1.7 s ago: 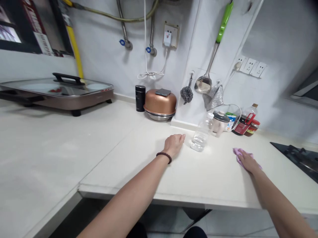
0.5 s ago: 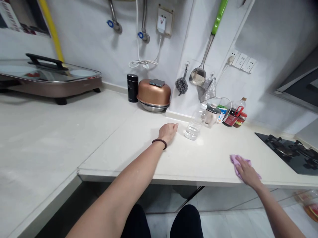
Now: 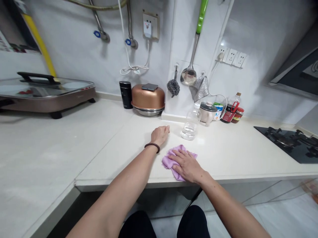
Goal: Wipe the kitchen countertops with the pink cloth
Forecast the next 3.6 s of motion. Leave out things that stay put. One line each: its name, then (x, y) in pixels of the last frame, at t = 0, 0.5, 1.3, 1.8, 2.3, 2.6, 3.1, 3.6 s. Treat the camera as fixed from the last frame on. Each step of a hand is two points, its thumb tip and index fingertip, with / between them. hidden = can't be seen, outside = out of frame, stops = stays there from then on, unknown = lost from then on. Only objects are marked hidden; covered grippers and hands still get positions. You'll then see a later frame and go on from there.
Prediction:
pink cloth: (176, 161) (244, 151) (204, 138) (206, 144) (207, 151) (213, 156) (212, 134) (223, 147)
right hand: (172, 166)/(168, 155) (240, 146)/(239, 144) (201, 139)/(199, 134) unknown

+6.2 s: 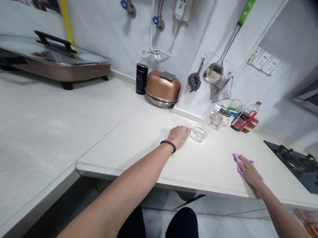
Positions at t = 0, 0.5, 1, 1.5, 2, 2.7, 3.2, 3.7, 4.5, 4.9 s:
pink cloth: hidden (218, 138) (211, 147) (192, 162) (167, 142) (173, 141) (171, 140) (172, 141) (176, 142) (185, 144)
clear plastic bottle: (205, 126) (205, 126) (205, 126) (205, 126) (205, 126) (204, 126) (205, 135) (223, 134) (248, 147) (248, 147)
left hand: (190, 129)/(187, 137) (190, 129)/(186, 137) (185, 126)/(182, 133) (186, 123)/(184, 131) (182, 120)/(181, 126) (182, 135)/(177, 130) (176, 131)/(176, 130) (176, 131)/(178, 130) (168, 112)/(164, 106) (169, 114)/(168, 105)

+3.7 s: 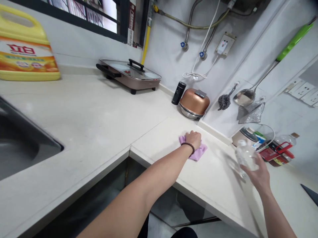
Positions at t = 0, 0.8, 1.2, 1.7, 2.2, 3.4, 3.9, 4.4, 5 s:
pink cloth: (195, 149) (199, 152) (205, 157) (223, 149) (204, 134) hidden (236, 184) (192, 159) (221, 186)
clear plastic bottle: (246, 158) (279, 179) stops
left hand: (199, 142)/(200, 142) (196, 123)/(194, 117) (197, 125)/(197, 117) (204, 129)/(206, 122) (199, 128)/(202, 122) (196, 125)/(200, 118) (197, 126)/(200, 120) (196, 124)/(199, 117) (195, 126)/(197, 120)
right hand: (242, 163)/(255, 153) (224, 167)/(225, 160) (201, 157)/(199, 148) (219, 143)/(220, 144) (194, 135)/(195, 129) unknown

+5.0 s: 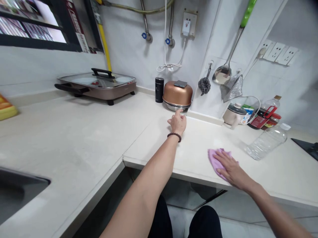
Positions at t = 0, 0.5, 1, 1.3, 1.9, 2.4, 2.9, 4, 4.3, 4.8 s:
pink cloth: (220, 163) (228, 164) (194, 137) (195, 138) (198, 137) (157, 115) (181, 119) (130, 106) (126, 112) (177, 135)
left hand: (182, 118)/(183, 111) (185, 117)/(187, 111) (186, 119)/(188, 114) (197, 129)/(195, 127) (203, 141)/(207, 142) (162, 112)/(161, 112) (185, 118)/(186, 117) (139, 104)/(138, 103) (129, 110)/(131, 108) (190, 138)/(190, 132)
right hand: (217, 168)/(212, 156) (224, 168)/(221, 156) (184, 138)/(185, 131) (210, 120)/(208, 118) (206, 124)/(204, 123) (196, 129)/(192, 129) (194, 132)/(190, 132) (187, 137)/(184, 138) (186, 136)/(183, 136) (188, 134)/(185, 134)

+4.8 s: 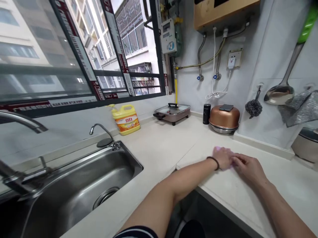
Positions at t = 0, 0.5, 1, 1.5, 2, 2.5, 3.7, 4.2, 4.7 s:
pink cloth: (222, 157) (204, 142) (175, 139) (241, 183) (179, 145) (157, 147) (186, 154) (198, 156) (267, 215)
left hand: (238, 163)/(238, 156) (211, 144)/(213, 142) (178, 136)/(178, 134) (249, 188)/(250, 180) (183, 142)/(184, 140) (159, 145)/(161, 142) (188, 153)/(192, 149) (199, 157)/(204, 151) (273, 229)/(282, 221)
right hand: (235, 158)/(231, 157) (243, 159)/(242, 158) (237, 158)/(236, 158) (240, 159)/(239, 159) (241, 160)/(241, 159) (238, 161)/(238, 161) (236, 160)/(236, 160) (243, 156)/(241, 156) (271, 146)/(267, 147)

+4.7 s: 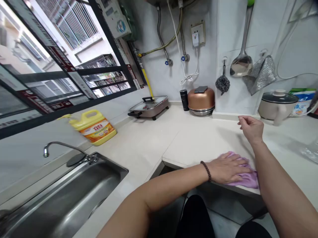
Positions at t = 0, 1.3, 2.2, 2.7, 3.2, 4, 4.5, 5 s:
pink cloth: (242, 172) (238, 151) (185, 126) (199, 127) (215, 127) (233, 152) (195, 128) (207, 140)
left hand: (246, 181)/(253, 173) (249, 154)/(249, 148) (187, 126)/(186, 123) unknown
right hand: (240, 117)/(238, 118) (233, 123)/(231, 125) (227, 124)/(224, 126) (223, 121)/(219, 126) (229, 122)/(227, 128) (230, 121)/(228, 127) (232, 122)/(230, 128) (227, 123)/(226, 128)

